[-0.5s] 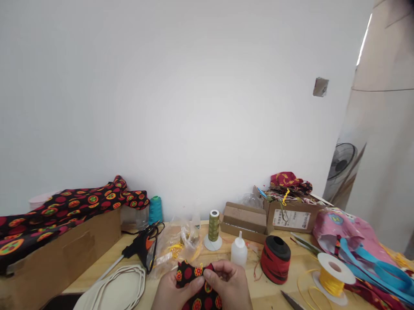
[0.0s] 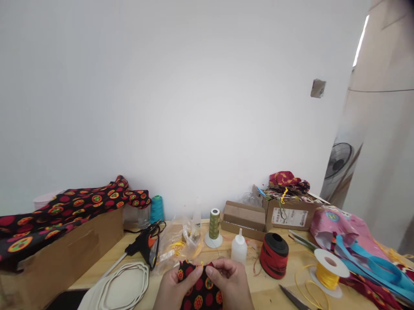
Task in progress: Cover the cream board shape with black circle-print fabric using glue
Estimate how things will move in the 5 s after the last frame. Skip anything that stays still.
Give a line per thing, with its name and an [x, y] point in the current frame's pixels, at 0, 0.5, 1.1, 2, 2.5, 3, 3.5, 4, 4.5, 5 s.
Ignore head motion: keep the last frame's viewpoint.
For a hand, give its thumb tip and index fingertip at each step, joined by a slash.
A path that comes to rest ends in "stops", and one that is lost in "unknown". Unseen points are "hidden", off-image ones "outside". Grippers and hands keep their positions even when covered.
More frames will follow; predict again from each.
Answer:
black circle-print fabric piece with cream board backing: [200, 289] [200, 295] [201, 297] [196, 294] [197, 294] [199, 300] [198, 300] [196, 295] [201, 285] [203, 272]
left hand: [203, 265]/[204, 267] [204, 267]/[203, 267] [200, 262]/[204, 267] [194, 259]/[195, 262] [195, 260]/[198, 263] [201, 263]/[204, 269] [200, 264]/[202, 270] [194, 260]/[198, 264] [199, 264]/[200, 260] [194, 259]/[199, 257]
right hand: [206, 267]/[208, 268] [208, 264]/[206, 267] [209, 264]/[207, 268] [204, 270]/[206, 279] [208, 263]/[204, 277] [211, 262]/[205, 276] [214, 262]/[208, 281] [210, 261]/[202, 277] [211, 262]/[207, 269] [215, 258]/[209, 259]

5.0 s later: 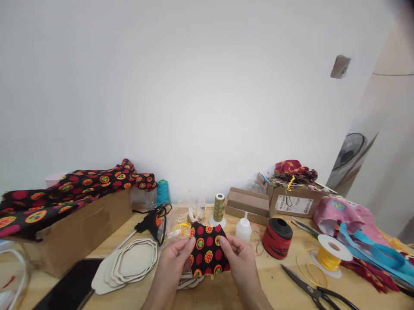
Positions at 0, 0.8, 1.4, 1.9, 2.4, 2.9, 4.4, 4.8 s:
black circle-print fabric piece with cream board backing: [208, 250] [212, 243] [212, 243] [214, 241] [207, 248] [208, 248] [207, 255] [213, 248]
left hand: [199, 238]/[204, 237] [202, 241]/[200, 241] [200, 239]/[200, 242] [200, 242]/[197, 248] [199, 238]/[202, 239] [199, 236]/[202, 236] [201, 240]/[207, 241] [206, 244]/[211, 239]
right hand: [220, 238]/[213, 239] [218, 241]/[219, 234] [219, 240]/[219, 237] [221, 236]/[221, 234] [216, 242]/[214, 241] [224, 235]/[214, 245] [221, 241]/[217, 254] [227, 236]/[222, 248]

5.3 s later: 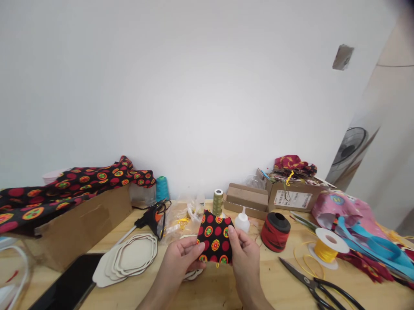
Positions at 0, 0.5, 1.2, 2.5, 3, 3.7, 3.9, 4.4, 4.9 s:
black circle-print fabric piece with cream board backing: [215, 239] [211, 236] [209, 235] [201, 234] [204, 234] [205, 236] [204, 240] [211, 252] [213, 257]
left hand: [207, 246]/[210, 238] [206, 243]/[207, 241] [209, 245]/[206, 254] [208, 247]/[204, 248] [205, 242]/[209, 243] [208, 252]/[205, 250] [208, 250]/[206, 247] [215, 262]/[213, 260] [215, 268]/[215, 266]
right hand: [228, 227]/[228, 243] [220, 228]/[219, 240] [208, 240]/[216, 249] [209, 241]/[210, 257] [210, 241]/[212, 255] [208, 246]/[211, 253] [208, 243]/[207, 242] [219, 233]/[218, 236] [220, 232]/[217, 239]

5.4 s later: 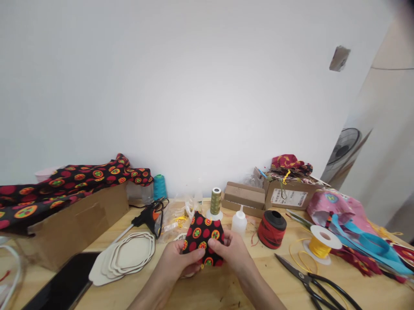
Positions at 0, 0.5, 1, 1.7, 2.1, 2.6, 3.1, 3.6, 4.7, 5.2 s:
black circle-print fabric piece with cream board backing: [204, 239] [205, 228] [204, 227] [203, 229] [209, 223] [195, 249] [199, 258] [204, 254] [206, 239] [204, 235]
left hand: [207, 248]/[205, 248] [203, 238]/[202, 237] [204, 242]/[202, 241] [204, 241]/[201, 246] [197, 230]/[199, 239] [194, 234]/[188, 222] [199, 240]/[200, 234] [194, 229]/[198, 237] [204, 242]/[206, 236] [200, 239]/[202, 232]
right hand: [208, 243]/[205, 238] [206, 239]/[209, 251] [206, 241]/[210, 252] [202, 249]/[203, 245] [207, 240]/[209, 239] [219, 235]/[214, 223] [207, 243]/[210, 251] [212, 236]/[215, 246] [213, 234]/[211, 228] [203, 247]/[201, 243]

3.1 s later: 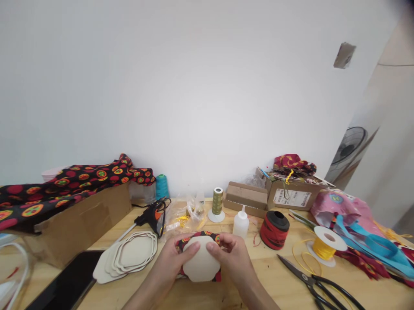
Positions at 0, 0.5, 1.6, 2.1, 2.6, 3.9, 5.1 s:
black circle-print fabric piece with cream board backing: [201, 257] [206, 254] [207, 239] [206, 235] [200, 250] [204, 232] [202, 257]
left hand: [201, 239]/[202, 233] [195, 228]/[200, 236] [205, 242]/[208, 236] [202, 238]/[204, 232] [190, 228]/[201, 225] [206, 241]/[207, 233] [208, 247]/[205, 236]
right hand: [209, 243]/[212, 251] [214, 235]/[217, 246] [214, 234]/[213, 228] [204, 247]/[203, 242] [221, 239]/[208, 234] [211, 239]/[208, 241] unknown

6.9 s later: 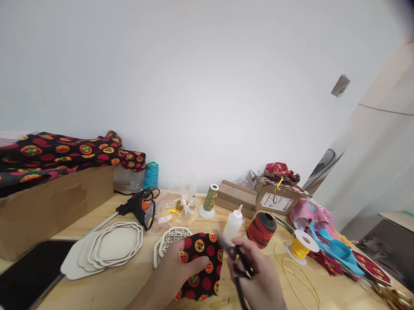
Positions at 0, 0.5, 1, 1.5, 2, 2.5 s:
black-handled scissors: [235, 258] [259, 270] [248, 271] [244, 277] [243, 278] [254, 277]
left hand: [211, 253]/[206, 245] [213, 254]/[204, 243] [211, 256]/[209, 241] [212, 255]/[211, 243] [210, 254]/[209, 242] [210, 249]/[203, 237]
right hand: [235, 259]/[235, 241] [248, 280]/[246, 254] [242, 299]/[240, 261] [238, 292]/[236, 263] [241, 287]/[236, 264] [249, 308]/[245, 266]

